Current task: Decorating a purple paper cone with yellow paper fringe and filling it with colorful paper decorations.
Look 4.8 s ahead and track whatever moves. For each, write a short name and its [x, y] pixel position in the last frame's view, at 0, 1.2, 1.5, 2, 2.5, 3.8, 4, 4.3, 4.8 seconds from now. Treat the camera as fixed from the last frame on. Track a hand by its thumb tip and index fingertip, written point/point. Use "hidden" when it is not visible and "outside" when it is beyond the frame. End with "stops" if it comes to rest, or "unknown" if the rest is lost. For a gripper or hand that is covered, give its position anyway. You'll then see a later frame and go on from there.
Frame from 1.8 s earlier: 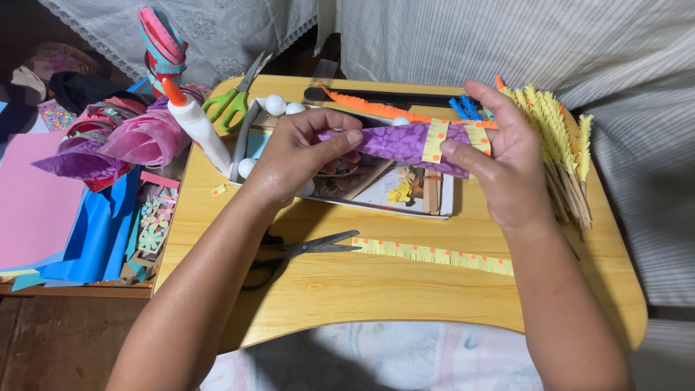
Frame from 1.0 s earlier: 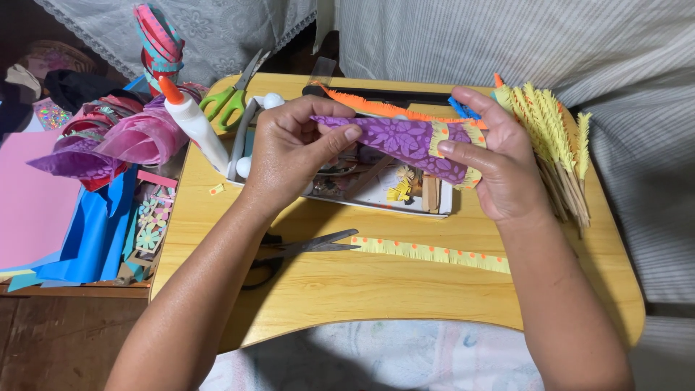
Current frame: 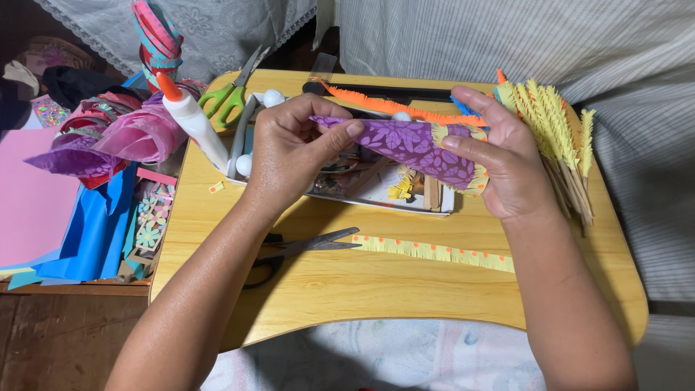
purple paper cone with yellow fringe: [415, 147] [406, 143] [406, 131] [418, 109] [422, 112] [415, 103] [417, 107] [414, 113] [421, 110]
left hand: [356, 127]/[348, 127] [371, 179]/[369, 147] [364, 164]/[366, 131] [358, 148]/[355, 108] [361, 146]/[358, 110] [381, 153]/[375, 141] [382, 153]/[375, 140] [383, 162]/[379, 136] [371, 155]/[372, 120]
right hand: [454, 148]/[456, 93] [432, 167]/[470, 82] [444, 157]/[480, 70] [468, 137]/[508, 73] [455, 140]/[500, 77] [487, 108]/[487, 89] [481, 112]/[482, 102] [473, 114]/[476, 113] [456, 151]/[467, 146]

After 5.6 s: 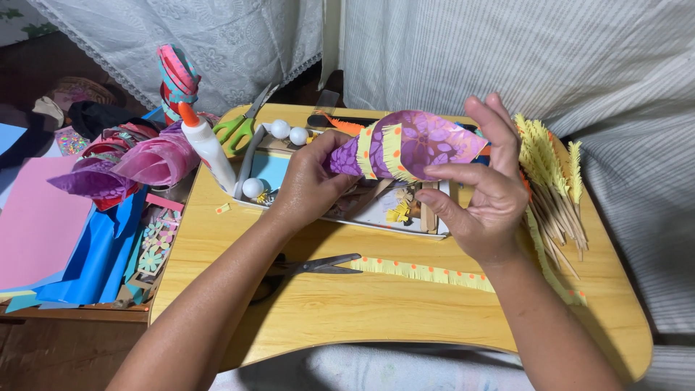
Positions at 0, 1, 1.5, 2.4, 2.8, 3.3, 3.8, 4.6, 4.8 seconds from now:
purple paper cone with yellow fringe: [400, 149] [395, 153] [393, 152] [383, 136] [366, 97] [438, 141] [402, 154] [396, 146] [404, 143]
left hand: [351, 179]/[354, 156] [350, 183]/[354, 157] [347, 180]/[354, 154] [354, 171]/[356, 155] [357, 165]/[351, 144] [402, 224]/[404, 174] [407, 227]/[403, 208] [394, 222]/[397, 211] [397, 226]/[401, 212]
right hand: [413, 195]/[429, 179] [415, 209]/[437, 165] [437, 190]/[441, 182] [443, 191]/[455, 140] [436, 153]/[441, 155] [395, 187]/[400, 155] [400, 185]/[392, 172] [383, 203]/[377, 179] [386, 190]/[387, 172]

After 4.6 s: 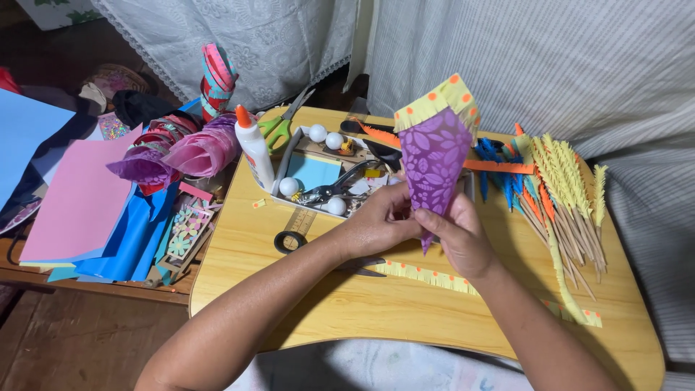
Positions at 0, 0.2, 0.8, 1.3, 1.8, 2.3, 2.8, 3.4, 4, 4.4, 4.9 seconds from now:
purple paper cone with yellow fringe: [437, 155] [446, 153] [459, 140] [464, 131] [463, 134] [487, 138] [507, 137] [507, 146] [479, 150] [481, 159] [482, 165]
left hand: [429, 229]/[432, 219] [431, 233]/[436, 219] [436, 248]/[436, 228] [432, 228]/[430, 208] [427, 222]/[421, 207] [426, 222]/[418, 208] [416, 215]/[418, 211] [419, 206]/[424, 197] [448, 228]/[448, 180] [451, 231]/[450, 188] [452, 230]/[450, 185]
right hand: [419, 210]/[414, 186] [425, 198]/[426, 179] [454, 184]/[423, 161] [421, 199]/[440, 164] [424, 192]/[447, 157] [422, 194]/[428, 170] [451, 177]/[452, 194] [439, 188]/[457, 209] [420, 212]/[435, 218] [418, 220]/[430, 221] [411, 227]/[421, 219]

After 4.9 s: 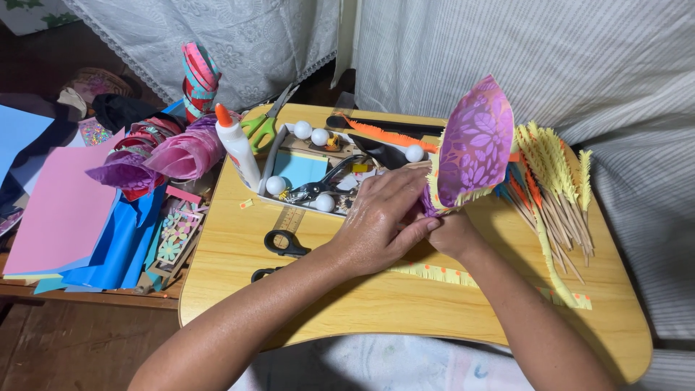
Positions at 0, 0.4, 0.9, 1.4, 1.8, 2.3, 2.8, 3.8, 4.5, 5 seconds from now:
purple paper cone with yellow fringe: [467, 154] [436, 131] [428, 123] [426, 127] [424, 131] [422, 120] [446, 108] [496, 108] [472, 114] [467, 118]
left hand: [440, 222]/[436, 177] [416, 197]/[413, 182] [417, 189]/[406, 168] [403, 176]/[403, 165] [403, 177]/[406, 165] [403, 174]/[407, 167] [436, 180]/[431, 167] [587, 198]/[602, 205] [567, 198]/[556, 199] [558, 202]/[542, 205]
right hand: [400, 220]/[409, 211] [391, 223]/[396, 208] [419, 179]/[424, 169] [427, 177]/[423, 177] [420, 179]/[419, 174] [424, 178]/[417, 172] [420, 181]/[426, 165] [462, 154]/[476, 149] [458, 168]/[475, 152] [460, 170]/[476, 153]

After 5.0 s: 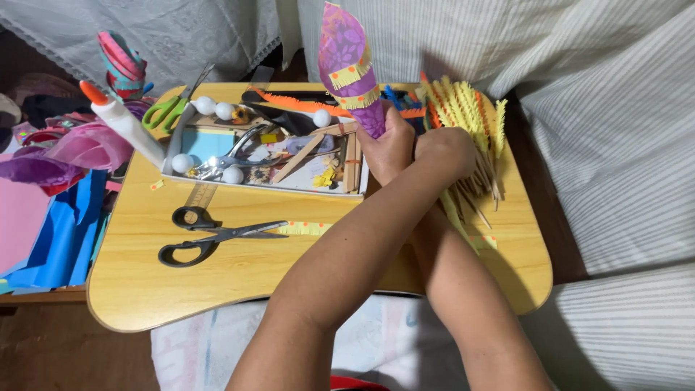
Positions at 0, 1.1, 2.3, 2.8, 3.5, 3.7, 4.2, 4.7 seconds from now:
purple paper cone with yellow fringe: [351, 74] [349, 48] [378, 70] [376, 66] [377, 59] [389, 56] [386, 52] [384, 66]
orange fringed paper stick: hidden [392, 116] [369, 33] [344, 34] [352, 27] [375, 32] [372, 36] [370, 47]
left hand: [463, 152]/[455, 158] [371, 140]/[374, 147] [351, 82]/[352, 76] [331, 33]/[328, 23] outside outside [425, 125]/[436, 119] [458, 157]/[457, 163]
right hand: [356, 128]/[366, 109] [351, 122]/[367, 125] [335, 127]/[340, 115] [335, 126]/[350, 135] [336, 124]/[352, 130] [347, 119]/[364, 123] [360, 117]/[373, 131] [350, 121]/[367, 129]

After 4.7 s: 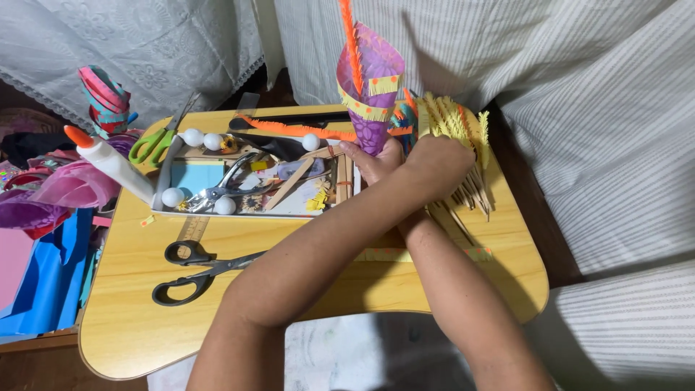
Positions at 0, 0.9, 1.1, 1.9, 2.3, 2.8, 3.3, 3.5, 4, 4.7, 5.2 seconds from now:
orange fringed paper stick: hidden hidden hidden [406, 187] [410, 187] [417, 189] [362, 47] [372, 54] [386, 66] [381, 69] [384, 72]
left hand: [449, 171]/[448, 176] [451, 168]/[449, 177] [449, 173]/[446, 181] [413, 231]/[403, 228] [407, 226]/[402, 223] [394, 190]/[403, 183] outside/[350, 18] [362, 32]/[370, 31] outside/[358, 14] [448, 152]/[446, 162] [453, 164]/[447, 173]

